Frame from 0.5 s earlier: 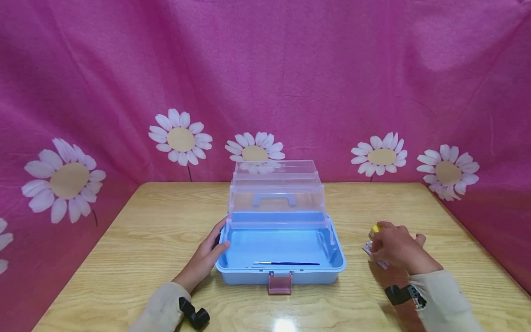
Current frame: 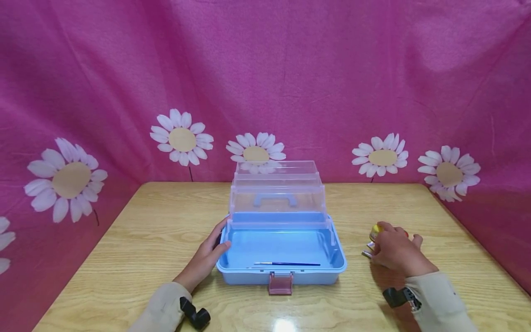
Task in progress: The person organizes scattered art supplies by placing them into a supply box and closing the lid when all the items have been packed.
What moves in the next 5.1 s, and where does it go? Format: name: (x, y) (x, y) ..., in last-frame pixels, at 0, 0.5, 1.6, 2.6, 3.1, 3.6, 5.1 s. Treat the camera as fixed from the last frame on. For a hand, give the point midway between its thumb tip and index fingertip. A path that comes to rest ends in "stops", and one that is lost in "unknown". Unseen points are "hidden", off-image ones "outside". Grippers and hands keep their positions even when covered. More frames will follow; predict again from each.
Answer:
white paint tube: (369, 256) (369, 256) (367, 248) (335, 207) (322, 203) (319, 206) (314, 214)
right hand: (372, 257) (374, 256) (364, 250) (337, 205) (326, 205) (322, 209) (322, 213)

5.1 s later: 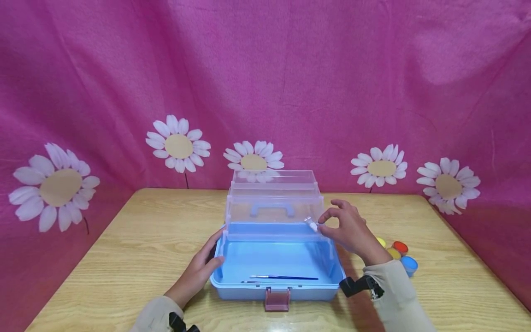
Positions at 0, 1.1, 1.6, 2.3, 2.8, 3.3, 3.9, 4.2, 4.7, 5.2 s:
right hand: (320, 223) (322, 223) (329, 223) (347, 235) (358, 241) (370, 243) (376, 251) (377, 254) (377, 258) (377, 262)

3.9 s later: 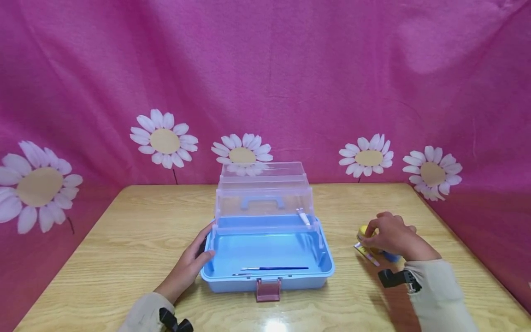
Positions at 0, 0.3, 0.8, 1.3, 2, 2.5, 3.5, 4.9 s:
yellow paint tube: (366, 254) (366, 254) (366, 254) (363, 251) (361, 250) (358, 246) (353, 231) (328, 201)
right hand: (363, 240) (364, 243) (364, 247) (364, 250) (367, 251) (359, 248) (352, 235) (330, 204)

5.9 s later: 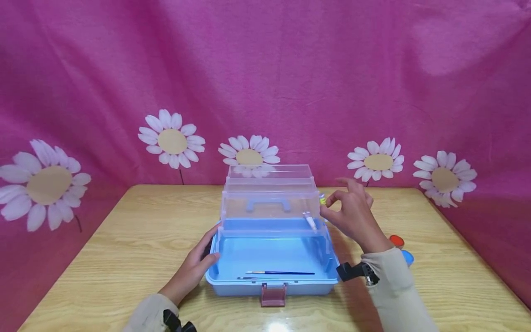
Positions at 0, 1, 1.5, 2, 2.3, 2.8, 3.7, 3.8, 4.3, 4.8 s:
yellow paint tube: (323, 203) (307, 210) (304, 213) (303, 215) (302, 215) (299, 219) (295, 226) stops
right hand: (325, 207) (310, 214) (307, 216) (306, 219) stops

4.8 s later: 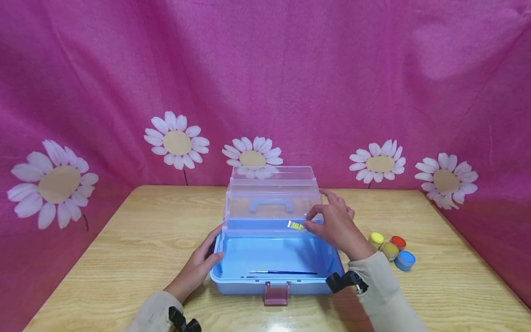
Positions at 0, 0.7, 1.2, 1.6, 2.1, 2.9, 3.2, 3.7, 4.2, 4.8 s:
right hand: (306, 221) (308, 220) (314, 218) (333, 217) (355, 214) (373, 222) (376, 229) (376, 235) stops

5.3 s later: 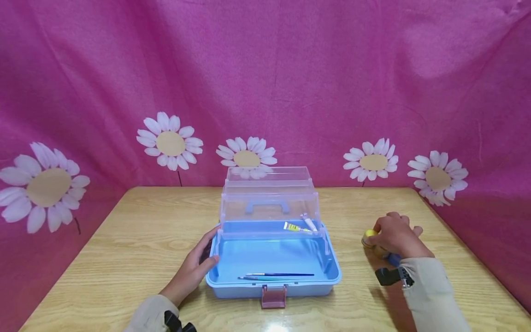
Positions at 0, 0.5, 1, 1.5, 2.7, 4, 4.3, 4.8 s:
paint pot with bright yellow lid: (369, 239) (369, 238) (367, 234) (367, 228) (362, 212) (352, 197) (347, 194) (330, 185)
right hand: (369, 236) (368, 235) (367, 232) (365, 227) (362, 210) (352, 197) (347, 194) (331, 185)

